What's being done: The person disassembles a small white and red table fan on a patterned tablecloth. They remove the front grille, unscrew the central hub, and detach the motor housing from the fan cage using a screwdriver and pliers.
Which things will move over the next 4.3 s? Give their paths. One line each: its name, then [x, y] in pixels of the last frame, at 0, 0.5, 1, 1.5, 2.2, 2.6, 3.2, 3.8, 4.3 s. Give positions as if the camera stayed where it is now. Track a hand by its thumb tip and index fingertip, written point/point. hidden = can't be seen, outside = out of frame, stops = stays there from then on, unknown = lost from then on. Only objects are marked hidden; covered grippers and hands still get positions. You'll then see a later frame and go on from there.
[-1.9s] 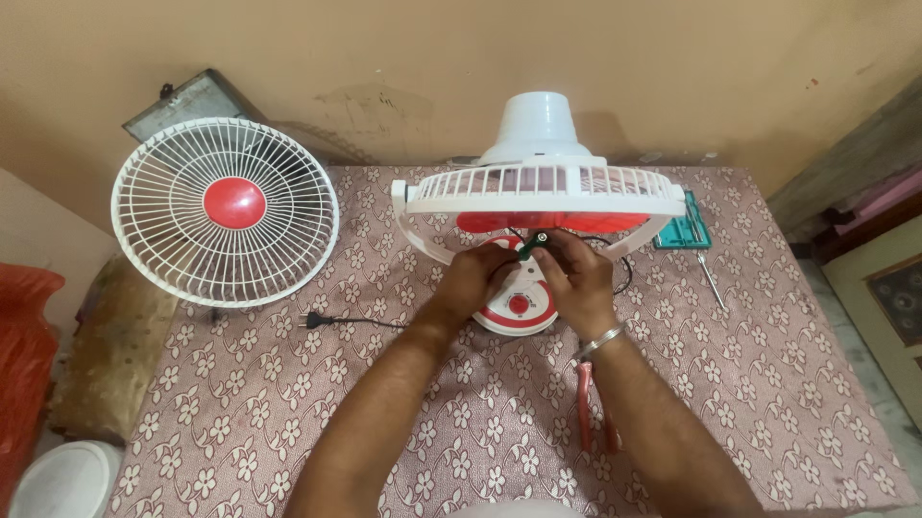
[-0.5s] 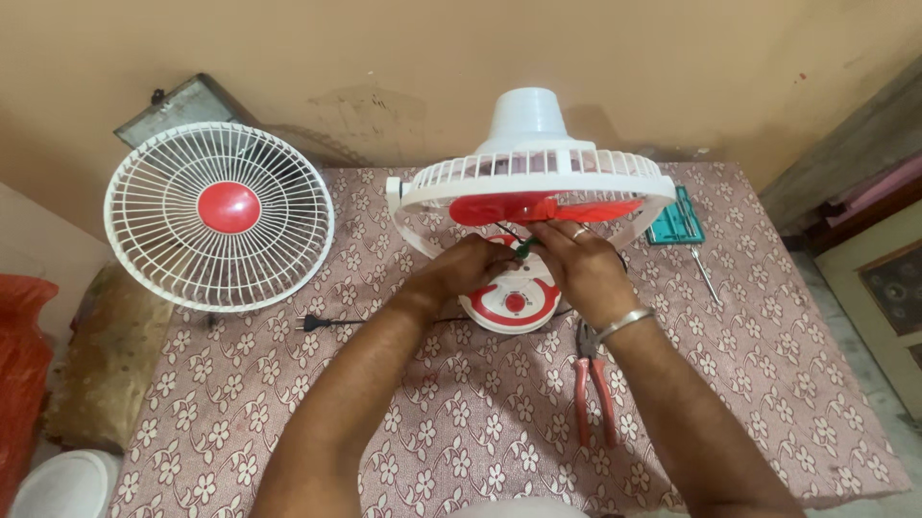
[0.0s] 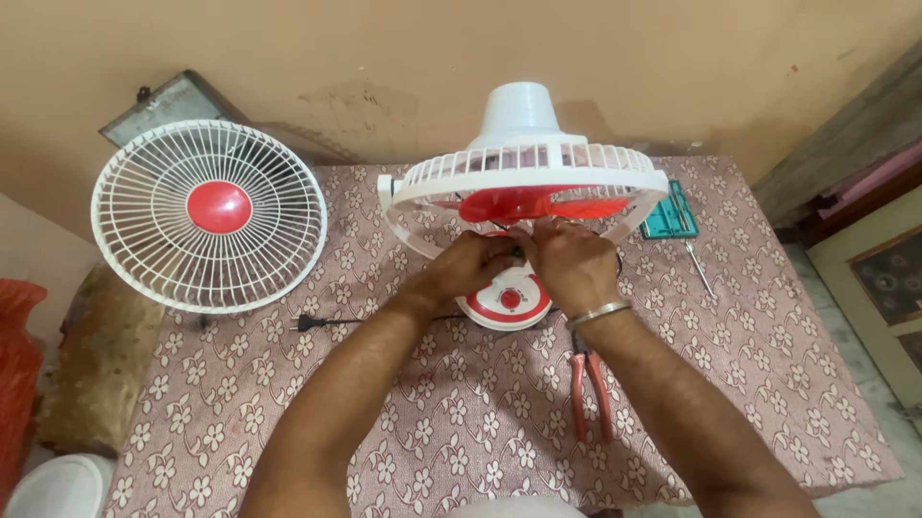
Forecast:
white and red table fan: [521, 194] [520, 190] [521, 193] [527, 209] [530, 212] [529, 210] [536, 219] stops
green-handled screwdriver: [516, 248] [511, 240] [502, 257] [505, 262] [507, 258] hidden hidden [504, 262] [502, 259]
left hand: [516, 261]/[522, 251] [508, 284]/[517, 241] [497, 330]/[471, 234] [501, 327]/[474, 232] [501, 325]/[468, 234] [505, 330]/[471, 240] stops
right hand: [517, 233]/[543, 242] [526, 264]/[517, 256] [528, 261]/[528, 252] [519, 258]/[522, 255] [518, 272]/[520, 262] [498, 231]/[502, 232] [490, 222]/[497, 215] [517, 253]/[520, 255] [516, 256]/[505, 248]

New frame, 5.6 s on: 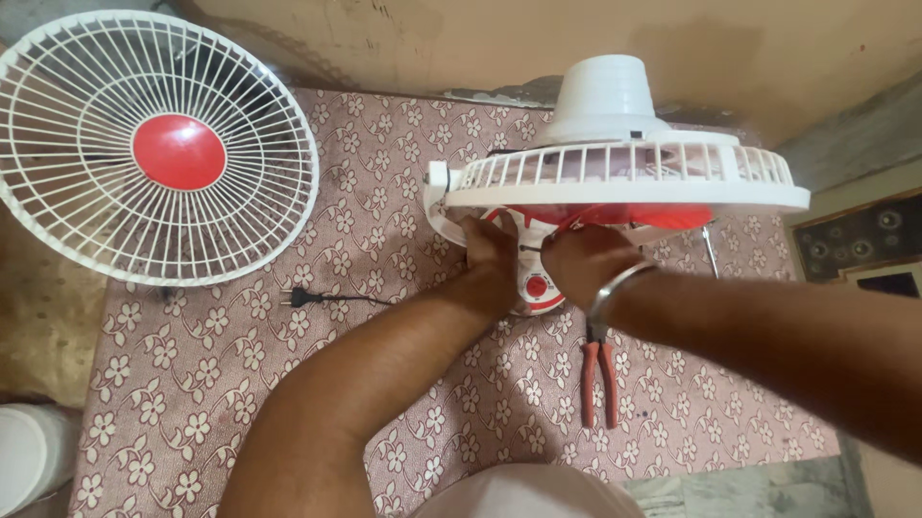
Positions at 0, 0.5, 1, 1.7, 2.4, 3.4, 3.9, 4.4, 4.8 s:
green-handled screwdriver: [540, 249] [532, 250] [532, 249] [553, 258] [550, 255] [551, 254] [573, 269] [568, 266] [541, 252]
right hand: [582, 272]/[585, 267] [579, 267]/[568, 257] [552, 270]/[556, 260] [570, 281]/[573, 265] [575, 275]/[558, 254] [544, 261]/[558, 266] [584, 286]/[587, 272] [595, 281]/[578, 262] [573, 270]/[565, 247]

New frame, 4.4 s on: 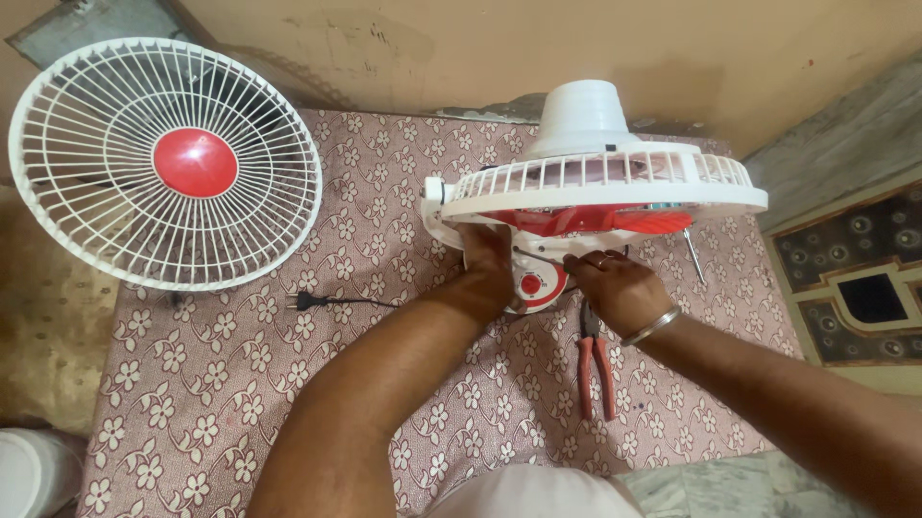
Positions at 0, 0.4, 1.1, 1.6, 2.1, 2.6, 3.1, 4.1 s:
white and red table fan: [579, 193] [578, 190] [581, 193] [585, 187] [590, 195] [574, 193] [559, 182] [540, 185]
green-handled screwdriver: [559, 263] [533, 251] [529, 254] [538, 258] [545, 263] [546, 267] [572, 261] [575, 241]
right hand: [585, 276]/[568, 260] [564, 267]/[556, 245] [558, 271]/[560, 260] [543, 271]/[559, 273] [537, 265]/[555, 284] [547, 277]/[559, 293] [592, 272]/[583, 255] [593, 251]/[584, 232]

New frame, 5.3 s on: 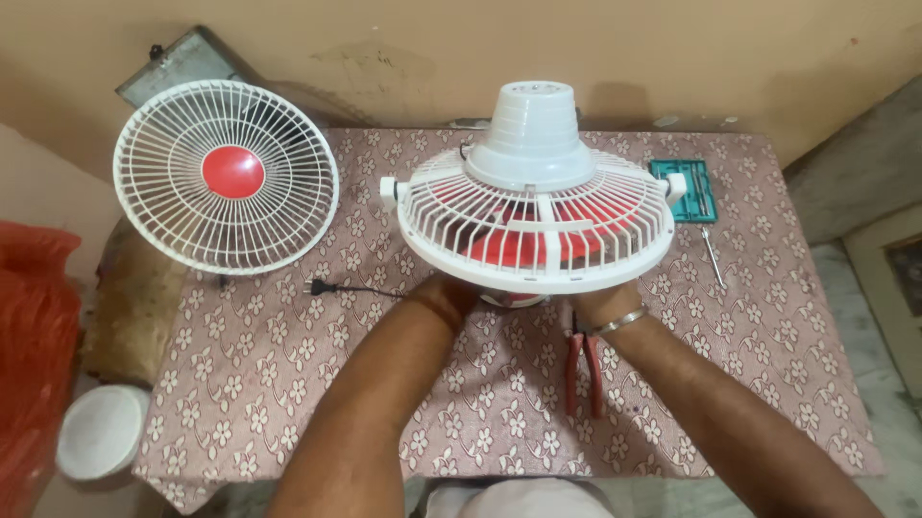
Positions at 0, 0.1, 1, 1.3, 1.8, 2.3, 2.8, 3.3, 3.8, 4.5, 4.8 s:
white and red table fan: [530, 206] [526, 206] [536, 204] [541, 200] [545, 189] [550, 204] [546, 204] [546, 211] [542, 208] [536, 194] [541, 196]
left hand: [546, 305]/[526, 197] [547, 306]/[530, 197] [511, 328]/[504, 229] [489, 321]/[490, 218] [489, 322]/[476, 229] [494, 319]/[478, 227] [492, 318]/[481, 222] [495, 320]/[486, 224] [499, 321]/[490, 226] [485, 311]/[480, 211] [486, 318]/[484, 218]
right hand: [549, 253]/[551, 245] [539, 245]/[543, 238] [513, 242]/[515, 230] [513, 244]/[512, 232] [520, 252]/[513, 243] [540, 256]/[541, 244] [522, 251]/[524, 238] [525, 272]/[530, 258] [523, 261]/[521, 242] [530, 246]/[519, 224] [511, 249]/[511, 241]

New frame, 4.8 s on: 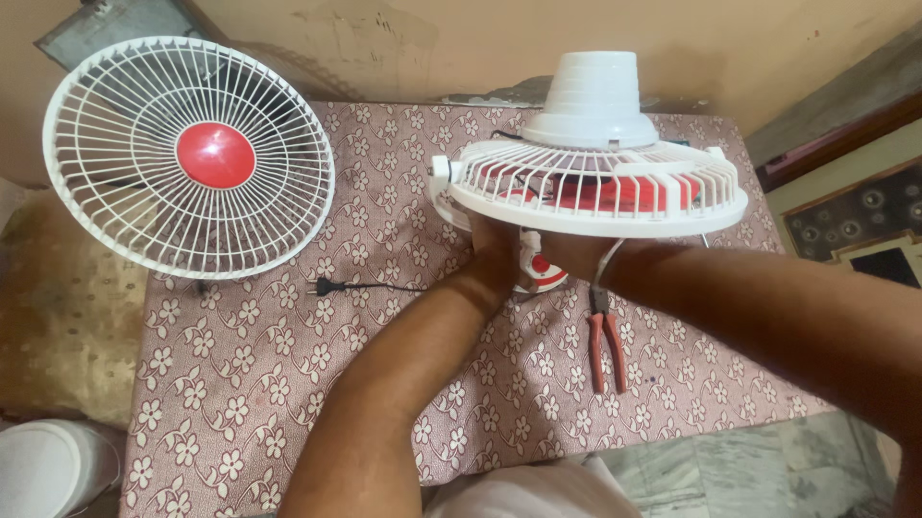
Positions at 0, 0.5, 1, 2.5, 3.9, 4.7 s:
left hand: [530, 303]/[518, 200] [525, 298]/[511, 196] [528, 298]/[503, 198] [528, 300]/[500, 199] [520, 297]/[513, 192] [521, 296]/[514, 191]
right hand: [544, 231]/[541, 223] [533, 237]/[529, 227] [552, 242]/[556, 235] [562, 243]/[562, 236] [555, 220]/[556, 205] [556, 235]/[564, 225]

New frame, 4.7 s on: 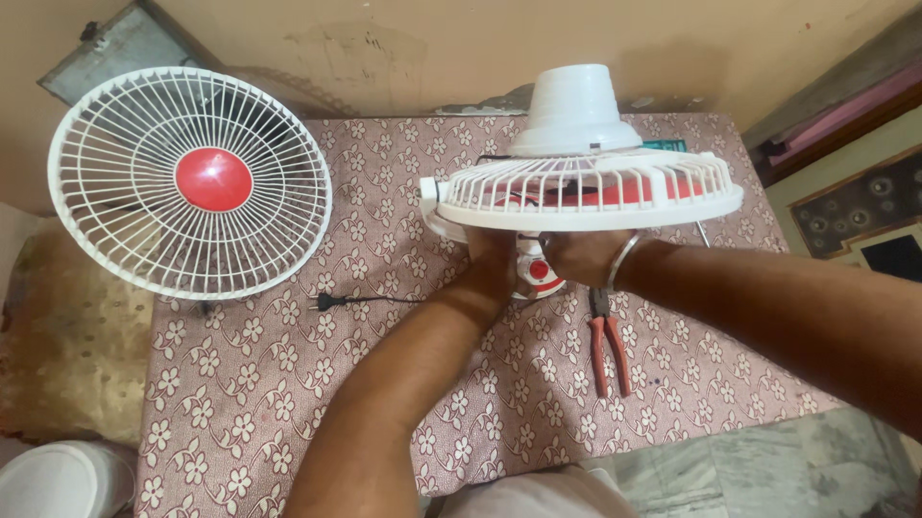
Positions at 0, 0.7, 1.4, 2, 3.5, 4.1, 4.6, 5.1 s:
white and red table fan: [572, 187] [569, 182] [565, 183] [576, 187] [543, 165] [540, 151] [584, 157] [571, 150]
green-handled screwdriver: [539, 239] [536, 237] [531, 232] hidden [661, 331] [678, 304] [737, 194] [698, 124]
left hand: [518, 299]/[506, 195] [518, 301]/[506, 197] [516, 301]/[503, 199] [520, 294]/[506, 192] [529, 291]/[522, 215] [522, 296]/[515, 220] [524, 212]/[427, 182] [454, 146]/[431, 129]
right hand: [550, 237]/[557, 227] [553, 231]/[559, 230] [549, 244]/[558, 241] [566, 271]/[567, 257] [657, 343]/[649, 332] [668, 311]/[660, 313] [694, 208]/[709, 191] [696, 140]/[672, 137]

